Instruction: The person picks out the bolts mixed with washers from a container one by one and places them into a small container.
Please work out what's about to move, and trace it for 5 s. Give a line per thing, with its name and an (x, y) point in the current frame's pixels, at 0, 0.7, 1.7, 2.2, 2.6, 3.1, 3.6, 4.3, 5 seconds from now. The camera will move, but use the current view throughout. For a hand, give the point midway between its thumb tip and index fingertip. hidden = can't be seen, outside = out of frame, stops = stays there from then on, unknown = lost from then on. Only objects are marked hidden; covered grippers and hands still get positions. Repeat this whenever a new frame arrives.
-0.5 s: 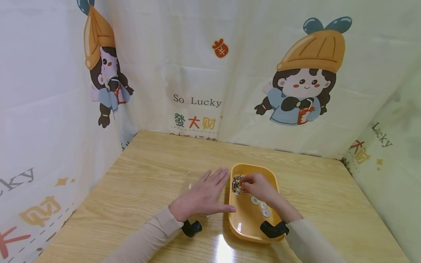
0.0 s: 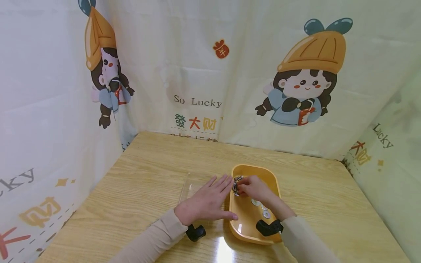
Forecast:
silver metal bolt: hidden hidden hidden hidden (237, 189) (240, 188) (240, 184) (234, 181) (218, 182)
right hand: (237, 188) (234, 188) (233, 189) (232, 189) (234, 190) (239, 187) (239, 181) (232, 177) (215, 179)

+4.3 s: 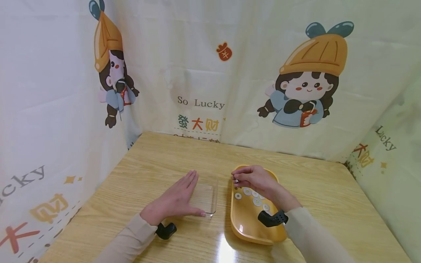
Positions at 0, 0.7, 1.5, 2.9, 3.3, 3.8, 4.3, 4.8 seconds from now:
silver metal bolt: (236, 180) (220, 181) (209, 189) hidden hidden hidden (196, 194) (196, 194)
right hand: (234, 177) (217, 178) (206, 187) (223, 177) (234, 174) (244, 179) (242, 186) (239, 189)

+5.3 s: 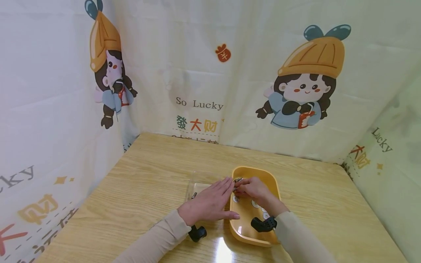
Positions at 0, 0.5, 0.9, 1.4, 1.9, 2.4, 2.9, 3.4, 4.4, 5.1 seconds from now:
silver metal bolt: hidden hidden (235, 188) (238, 187) (241, 183) (236, 178) (220, 182) (209, 186) hidden hidden
right hand: (235, 189) (234, 189) (234, 189) (238, 188) (242, 182) (236, 178) (220, 182) (208, 186) (207, 185) (215, 182)

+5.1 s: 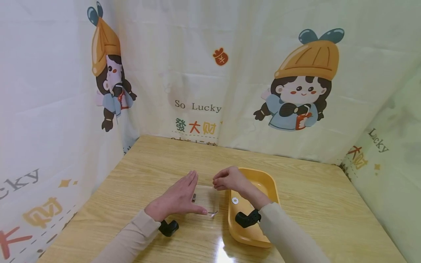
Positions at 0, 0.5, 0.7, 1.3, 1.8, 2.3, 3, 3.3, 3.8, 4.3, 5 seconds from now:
left hand: (201, 195) (201, 193) (203, 192) (220, 195) (232, 203) unknown
right hand: (213, 183) (224, 178) (228, 177) (237, 177) (237, 182) stops

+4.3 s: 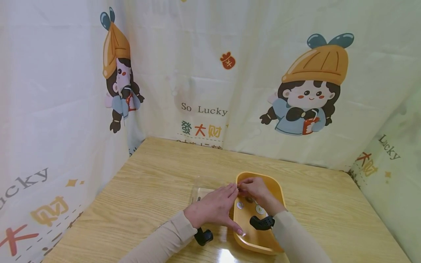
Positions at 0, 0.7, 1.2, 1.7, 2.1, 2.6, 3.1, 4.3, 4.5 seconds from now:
silver metal bolt: hidden (243, 190) (246, 190) (246, 189) (244, 186) (235, 184) (223, 186) (204, 193) (204, 193)
right hand: (238, 187) (241, 188) (243, 188) (244, 186) (242, 182) (233, 180) (220, 184) (209, 193) (210, 193)

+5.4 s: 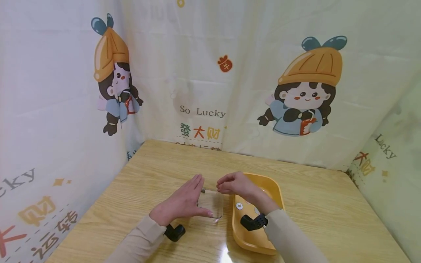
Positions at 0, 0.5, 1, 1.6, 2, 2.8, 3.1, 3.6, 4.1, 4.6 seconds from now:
left hand: (207, 198) (215, 196) (226, 198) (235, 205) (237, 210) (238, 212) unknown
right hand: (218, 186) (232, 181) (244, 179) (250, 187) (249, 189) (246, 191) (241, 192) (237, 192) stops

